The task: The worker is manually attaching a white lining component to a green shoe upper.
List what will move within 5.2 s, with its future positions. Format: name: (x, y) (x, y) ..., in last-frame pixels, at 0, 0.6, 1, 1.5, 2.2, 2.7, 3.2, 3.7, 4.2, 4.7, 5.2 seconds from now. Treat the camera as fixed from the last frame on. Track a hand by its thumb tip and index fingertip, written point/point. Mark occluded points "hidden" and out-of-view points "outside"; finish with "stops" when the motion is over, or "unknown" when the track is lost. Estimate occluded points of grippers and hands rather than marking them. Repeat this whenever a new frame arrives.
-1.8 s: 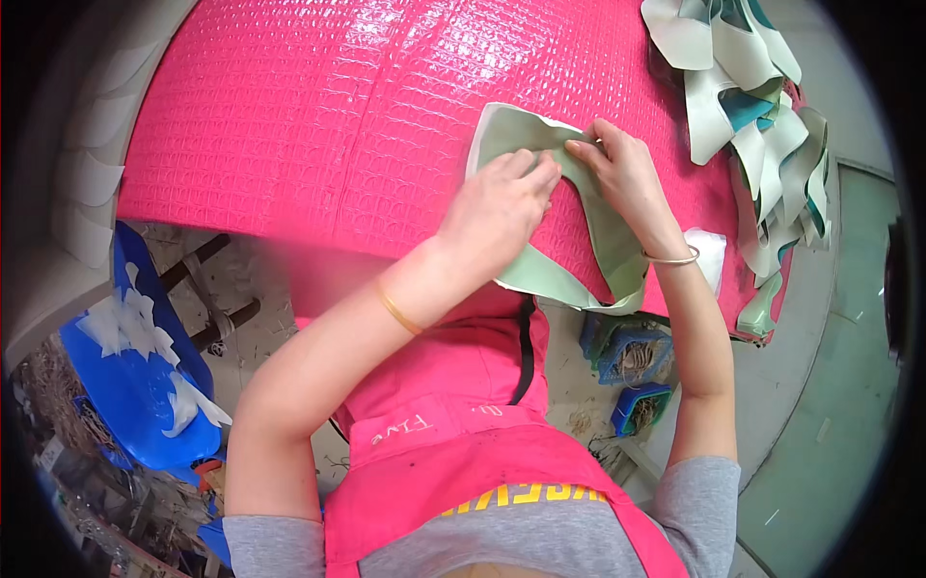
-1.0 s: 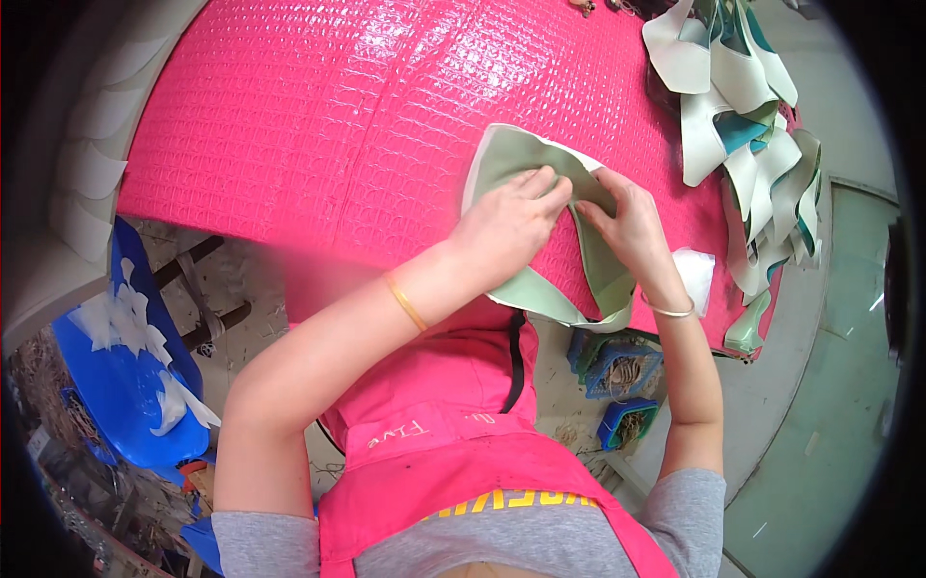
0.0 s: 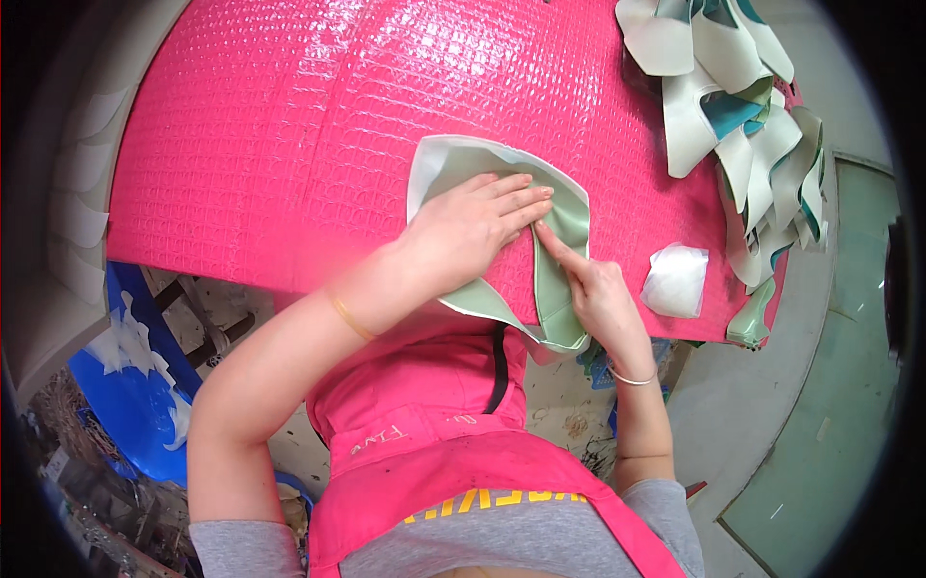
green shoe upper: (543, 224) (536, 224) (528, 200) (478, 201) (441, 209) (443, 167) (441, 172) (442, 189) (438, 175) (441, 170) (438, 240)
left hand: (513, 233)/(546, 202) (514, 250)/(543, 204) (489, 122)/(489, 89) (340, 238)/(340, 211) (387, 307)/(399, 265) (444, 258)/(440, 232) (456, 247)/(453, 218) (439, 256)/(437, 218) (410, 303)/(433, 277) (348, 217)/(307, 147) (319, 234)/(294, 173)
right hand: (579, 281)/(542, 224) (561, 288)/(545, 247) (560, 179)/(557, 132) (572, 230)/(564, 177) (460, 264)/(453, 233) (465, 240)/(456, 221) (489, 218)/(479, 202) (506, 227)/(477, 208) (468, 273)/(434, 209) (388, 278)/(373, 208) (406, 273)/(376, 237)

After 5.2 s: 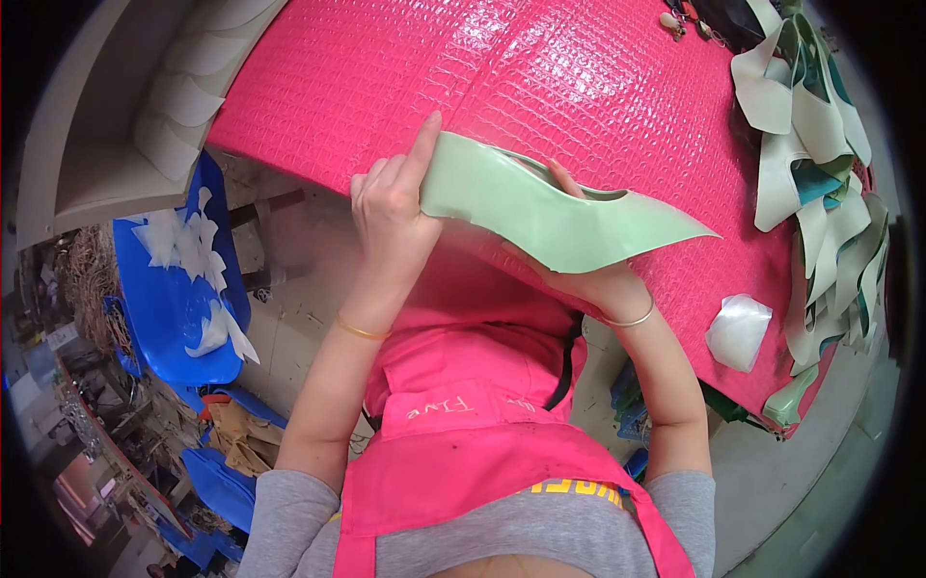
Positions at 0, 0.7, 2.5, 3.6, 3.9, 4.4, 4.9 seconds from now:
green shoe upper: (550, 217) (565, 197) (566, 96) (640, 148) (626, 190) (602, 123) (586, 178)
left hand: (437, 182)/(434, 116) (439, 186)/(446, 120) (534, 64)/(542, 65) (629, 193)/(596, 232) (551, 280)/(551, 292) (519, 197)/(497, 133) (526, 206)/(552, 167)
right hand: (511, 239)/(496, 195) (489, 271)/(481, 244) (522, 192)/(545, 221) (696, 143)/(671, 140) (687, 143)/(672, 167) (587, 255)/(575, 197) (632, 271)/(631, 247)

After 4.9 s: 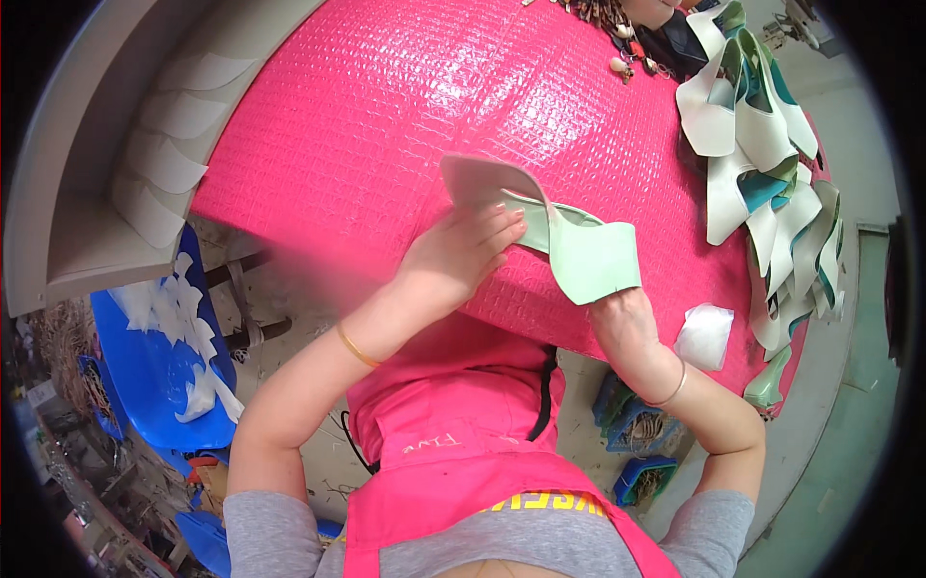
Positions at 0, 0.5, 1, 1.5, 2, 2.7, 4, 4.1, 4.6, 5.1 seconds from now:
green shoe upper: (550, 228) (534, 198) (571, 223) (564, 240) (560, 241) (831, 416) hidden hidden hidden hidden
white shoe upper with green heel lining: (706, 110) (706, 110) (706, 110) (706, 110) (706, 110) (706, 110) (708, 114) (717, 97) (646, 70) (671, 73)
white shoe upper with teal lining: hidden hidden hidden hidden hidden hidden (734, 92) (738, 93) (714, 72) (687, 73)
white shoe upper with green lining: hidden hidden hidden hidden hidden hidden (758, 106) (752, 124) (744, 145) (766, 141)
left hand: (500, 262)/(521, 225) (522, 336)/(549, 299) (474, 181)/(493, 136) (467, 174)/(493, 141) (456, 175)/(476, 131) (584, 357)/(620, 340) (703, 138)/(695, 101) (725, 115)/(716, 88) (682, 106)/(666, 96) (679, 78)/(674, 77)
right hand: (599, 305)/(595, 283) (610, 280)/(610, 260) (546, 269)/(557, 226) (491, 267)/(495, 223) (471, 228)/(471, 198) (822, 379)/(824, 385) (745, 122)/(744, 104) (751, 124)/(756, 108) (723, 96)/(729, 42) (683, 88)/(675, 37)

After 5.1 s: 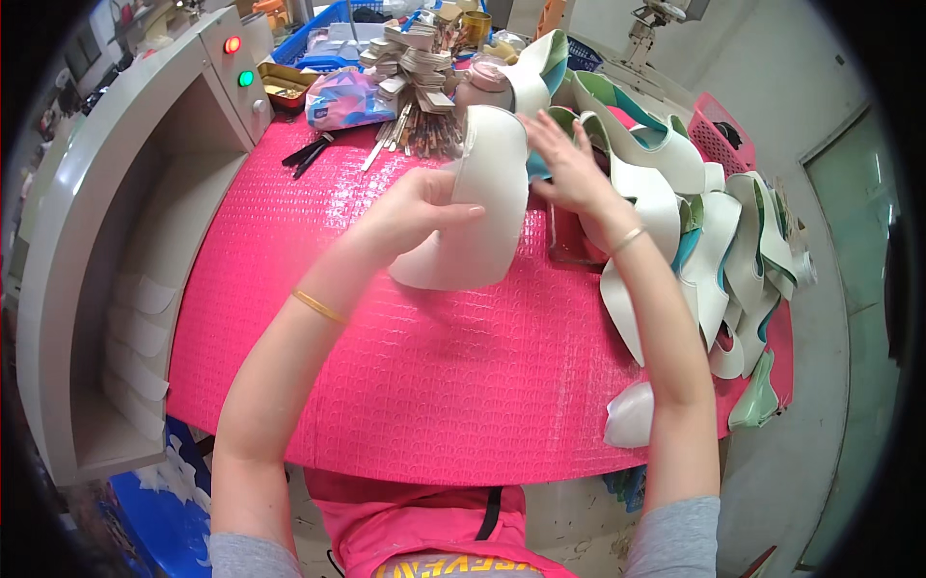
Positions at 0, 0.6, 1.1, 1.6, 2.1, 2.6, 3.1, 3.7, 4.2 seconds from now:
white shoe upper with green heel lining: (477, 210) (469, 295) (411, 355) (404, 425) (395, 375) (399, 366) stops
stack of white toe linings: (629, 416) (629, 416) (629, 416) (629, 416) (630, 408) (582, 430) (579, 421) (574, 412) (581, 397)
white shoe upper with teal lining: (540, 162) (538, 157) (519, 174) (502, 190) stops
white shoe upper with green lining: (637, 195) (635, 230) stops
left hand: (484, 212)/(492, 204) (447, 409)/(454, 383) (365, 441)/(392, 416) (366, 543)/(381, 511) (346, 322)/(341, 292) (618, 442)/(614, 422) (617, 422)/(609, 415) (590, 394)/(583, 392) (589, 348)/(581, 347)
right hand: (543, 178)/(514, 131) (556, 166)/(527, 152) (519, 170)/(498, 141) (417, 411)/(401, 400) (660, 383)/(682, 365) (605, 461)/(612, 442) (613, 432)/(626, 421) (602, 433)/(606, 428) (630, 510)/(630, 500)

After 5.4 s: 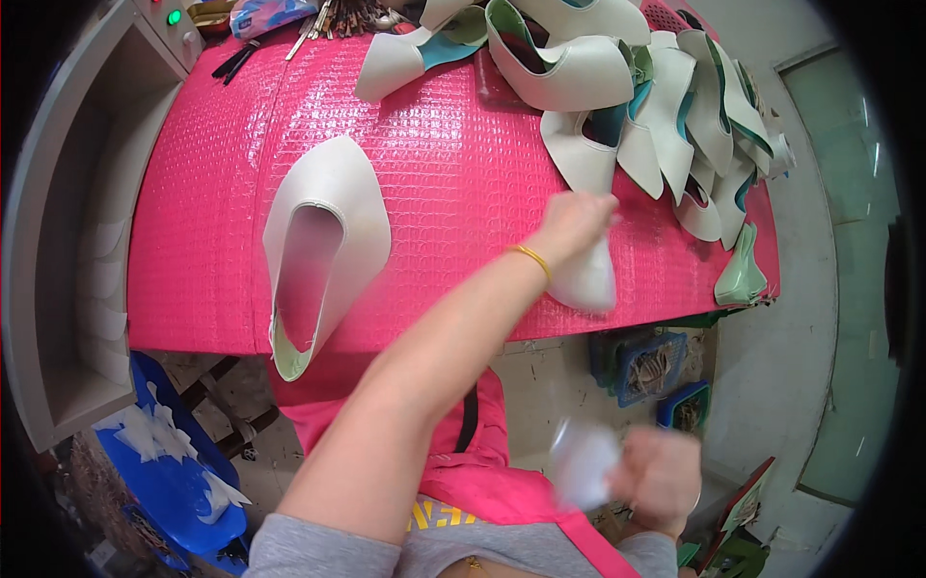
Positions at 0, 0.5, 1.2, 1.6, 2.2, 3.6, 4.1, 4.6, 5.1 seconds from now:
white shoe upper with green heel lining: (330, 238) (330, 238) (311, 317) (308, 313) (307, 308) (296, 316) (238, 251) stops
single white toe lining: (584, 462) (444, 254) (270, 267) (268, 260) (276, 264) (277, 268) (225, 198) stops
long white heel lining: (106, 238) (106, 238) (106, 238) (106, 238) (106, 238) (106, 238) (108, 242) (84, 210) (187, 175)
left hand: (613, 220)/(600, 217) (272, 151)/(264, 169) (261, 280)/(276, 290) (267, 291)/(270, 310) (257, 321)/(247, 315) (199, 345)/(202, 334) (125, 235)/(121, 224) (55, 198)/(58, 195) (96, 92)/(146, 81)
right hand: (621, 468)/(619, 459) (473, 217)/(440, 210) (316, 248)/(329, 262) (319, 244)/(338, 252) (323, 248)/(355, 244) (355, 268)/(360, 232) (364, 184)/(355, 160) (151, 203)/(146, 136) (218, 234)/(230, 153)

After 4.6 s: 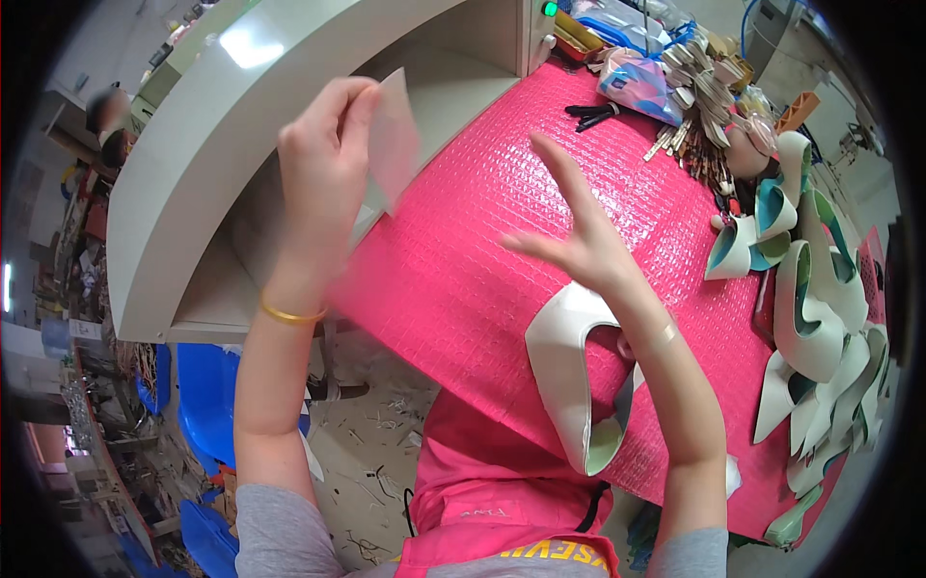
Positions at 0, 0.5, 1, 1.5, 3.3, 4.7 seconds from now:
white shoe upper with green heel lining: (576, 354) (576, 354) (678, 330) (682, 316) (679, 310) (617, 286)
single white toe lining: (582, 301) (582, 301) (683, 266) (683, 276) (709, 250) (640, 219)
long white heel lining: (391, 142) (680, 333) (774, 421) (753, 373) (677, 366) (607, 317)
left hand: (368, 95)/(369, 93) (638, 106)/(681, 171) (670, 444)/(652, 428) (699, 368)/(726, 360) (634, 415)/(654, 394) (587, 283)/(611, 285)
right hand: (508, 225)/(534, 144) (676, 410)/(680, 314) (745, 444)/(798, 380) (727, 409)/(795, 337) (717, 314)/(717, 305) (633, 371)/(635, 303)

